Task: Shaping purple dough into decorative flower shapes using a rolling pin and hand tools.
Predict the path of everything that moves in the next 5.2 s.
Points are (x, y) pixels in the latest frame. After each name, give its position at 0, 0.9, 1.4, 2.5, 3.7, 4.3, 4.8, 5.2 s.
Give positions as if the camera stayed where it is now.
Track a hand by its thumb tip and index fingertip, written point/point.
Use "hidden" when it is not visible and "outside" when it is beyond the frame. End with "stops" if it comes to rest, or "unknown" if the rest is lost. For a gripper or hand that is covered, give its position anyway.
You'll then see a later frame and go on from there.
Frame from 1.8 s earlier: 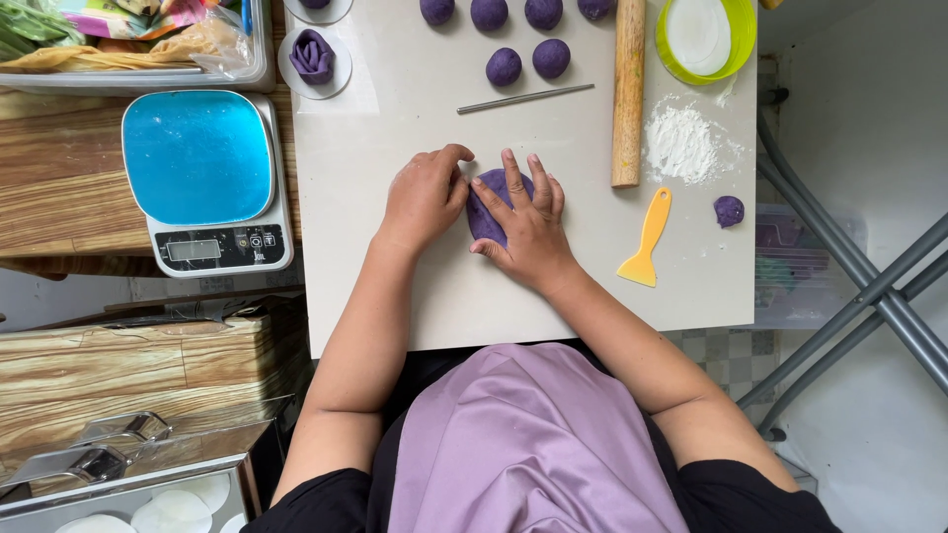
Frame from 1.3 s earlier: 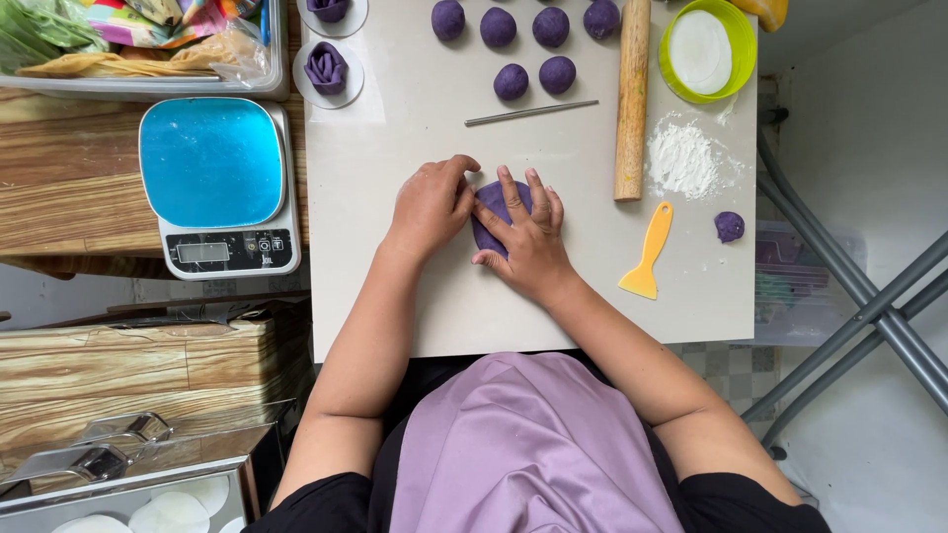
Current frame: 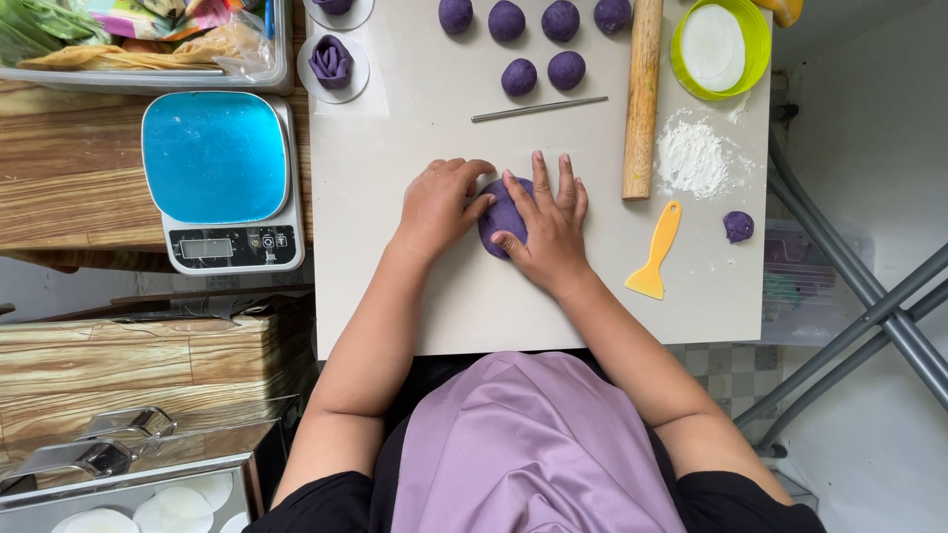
left hand: (484, 199)/(489, 172) (514, 205)/(519, 176) (532, 208)/(529, 166) (550, 220)/(557, 182) (548, 228)/(559, 191) (545, 230)/(559, 192) (530, 206)/(531, 163) (516, 201)/(518, 175)
right hand: (486, 242)/(506, 174) (493, 241)/(533, 167) (510, 237)/(555, 160) (539, 219)/(578, 148) (534, 212)/(574, 148) (528, 212)/(563, 149) (530, 211)/(561, 147) (517, 201)/(527, 163)

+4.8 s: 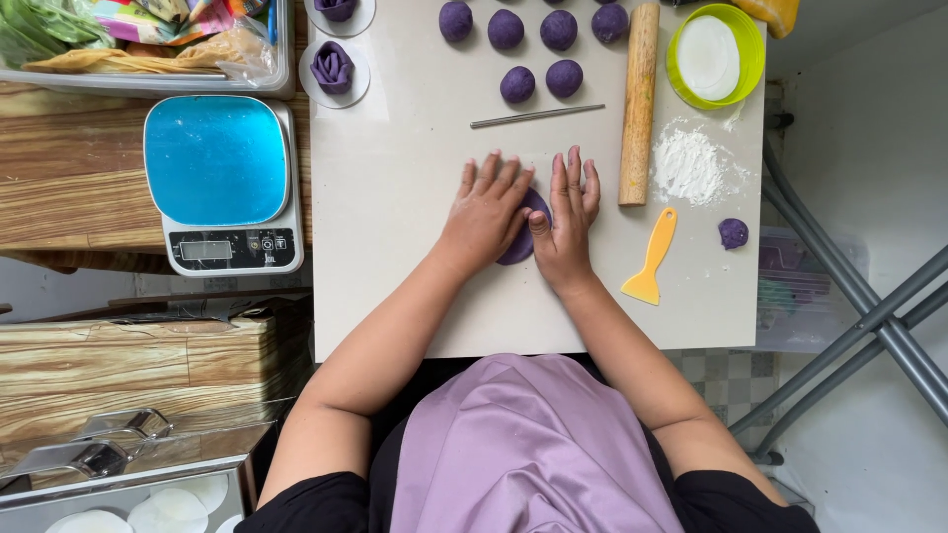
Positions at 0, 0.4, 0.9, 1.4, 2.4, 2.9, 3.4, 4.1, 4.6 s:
left hand: (529, 212)/(531, 170) (516, 208)/(517, 182) (508, 204)/(509, 190) (513, 211)/(513, 186) (507, 235)/(514, 229) (510, 243)/(510, 237) (482, 190)/(482, 187) (497, 199)/(492, 189) (493, 210)/(484, 189)
right hand: (529, 217)/(560, 155) (516, 207)/(526, 170) (522, 197)/(525, 195) (516, 207)/(524, 205) (518, 234)/(524, 232) (514, 253)/(529, 238) (545, 188)/(557, 160) (509, 196)/(510, 192) (514, 193)/(510, 191)

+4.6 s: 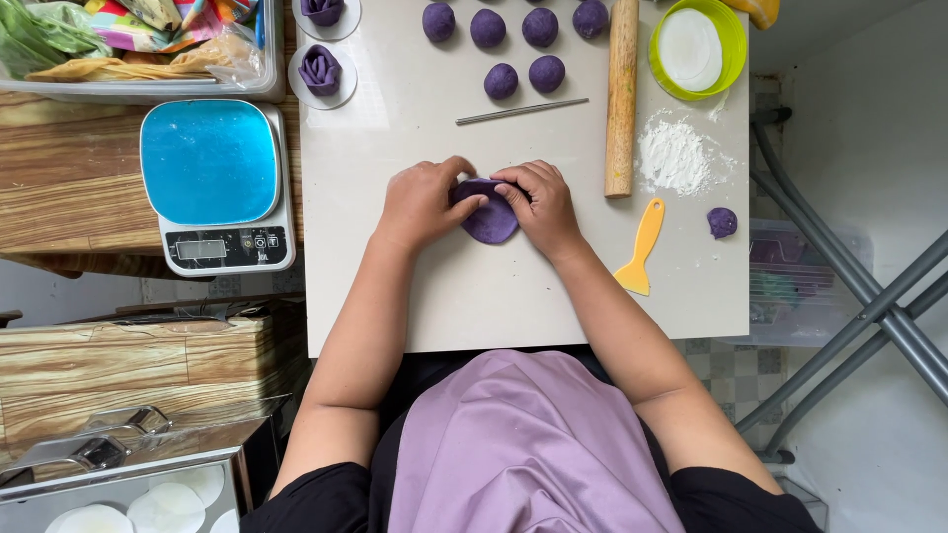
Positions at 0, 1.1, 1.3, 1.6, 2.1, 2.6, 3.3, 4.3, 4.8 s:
yellow plastic dough scraper: (640, 252) (640, 252) (640, 252) (640, 252) (640, 252) (640, 252) (640, 252) (654, 252) (649, 269)
left hand: (477, 199)/(468, 178) (458, 216)/(462, 190) (462, 218)/(462, 192) (461, 219)/(462, 196) (467, 212)/(469, 187) (476, 190)/(474, 163) (525, 242)/(518, 166) (527, 213)/(530, 175) (491, 179)/(491, 157)
right hand: (496, 181)/(492, 180) (497, 181)/(495, 180) (497, 183)/(495, 180) (497, 182)/(495, 180) (501, 179)/(496, 178) (515, 169)/(508, 155) (538, 182)/(534, 173) (636, 266)/(682, 218) (646, 284)/(654, 260)

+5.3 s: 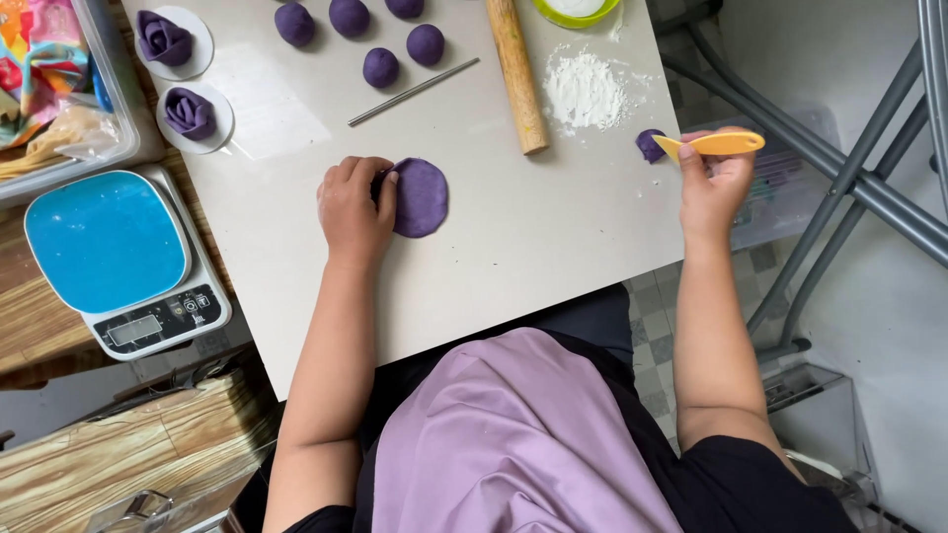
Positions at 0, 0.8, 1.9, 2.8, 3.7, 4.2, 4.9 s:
yellow plastic dough scraper: (704, 145) (679, 143) (604, 188) stops
right hand: (680, 144)/(714, 135) (661, 140)/(678, 146) (593, 213)/(643, 155) (559, 206)/(571, 204) (424, 178)/(420, 181) (419, 173)/(416, 174) (409, 175)/(411, 167)

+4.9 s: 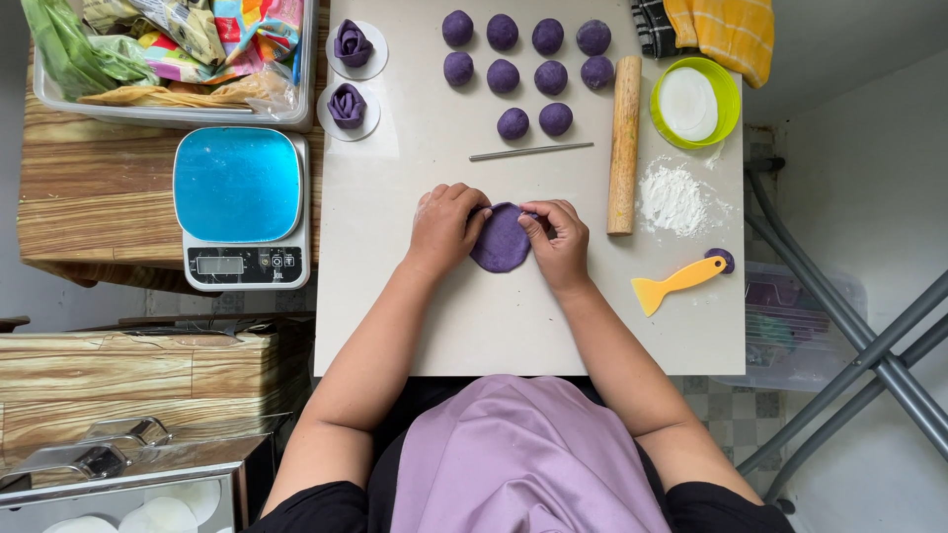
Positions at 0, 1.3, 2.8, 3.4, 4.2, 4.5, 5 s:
left hand: (485, 212)/(485, 208) (476, 218)/(472, 214) (481, 218)/(477, 210) (496, 230)/(487, 214) (491, 226)/(484, 228) (493, 219)/(497, 218) (488, 223)/(491, 202)
right hand: (520, 214)/(522, 208) (500, 230)/(495, 218) (508, 237)/(507, 222) (514, 218)/(515, 222) (524, 231)/(529, 233) (534, 220)/(533, 218) (517, 231)/(523, 242)

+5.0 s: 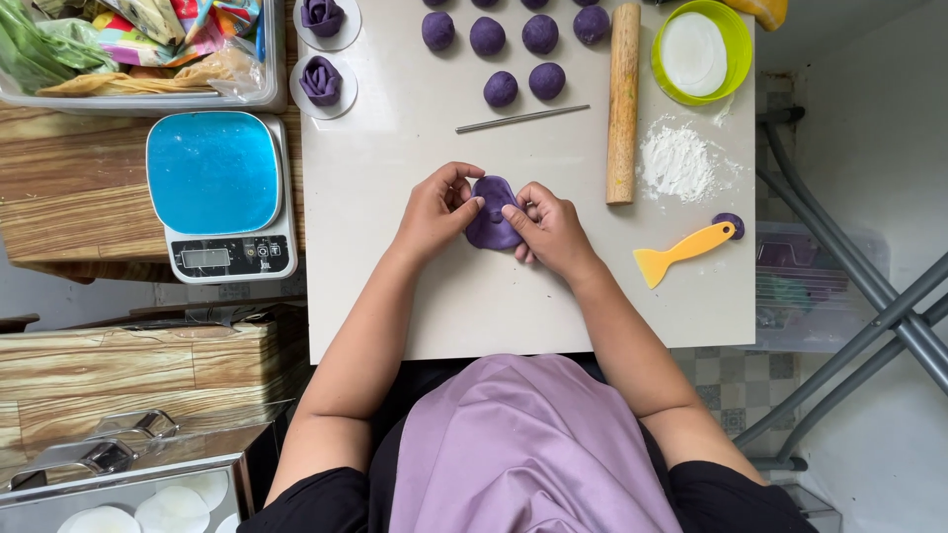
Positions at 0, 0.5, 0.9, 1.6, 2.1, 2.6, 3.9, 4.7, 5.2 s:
flat purple dough disc: (493, 213) (494, 214) (496, 214) (487, 198) (489, 213) (489, 226) (481, 228) stops
tiny purple dough piece: (496, 215) (496, 215) (496, 215) (489, 198) (487, 211) hidden (478, 225) hidden hidden
left hand: (476, 201)/(479, 178) (482, 214)/(468, 210) (487, 212)/(475, 220) (472, 177)/(485, 158) (486, 187)/(495, 175) (494, 210)/(497, 191) (479, 205)/(482, 200) (480, 203)/(483, 186) (486, 197)/(482, 193)
right hand: (506, 209)/(514, 219) (508, 202)/(514, 199) (508, 198)/(510, 204) (515, 192)/(510, 185) (509, 199)/(509, 204) (506, 204)/(509, 205) (500, 198)/(502, 207) (518, 168)/(519, 160) (511, 181)/(514, 173)

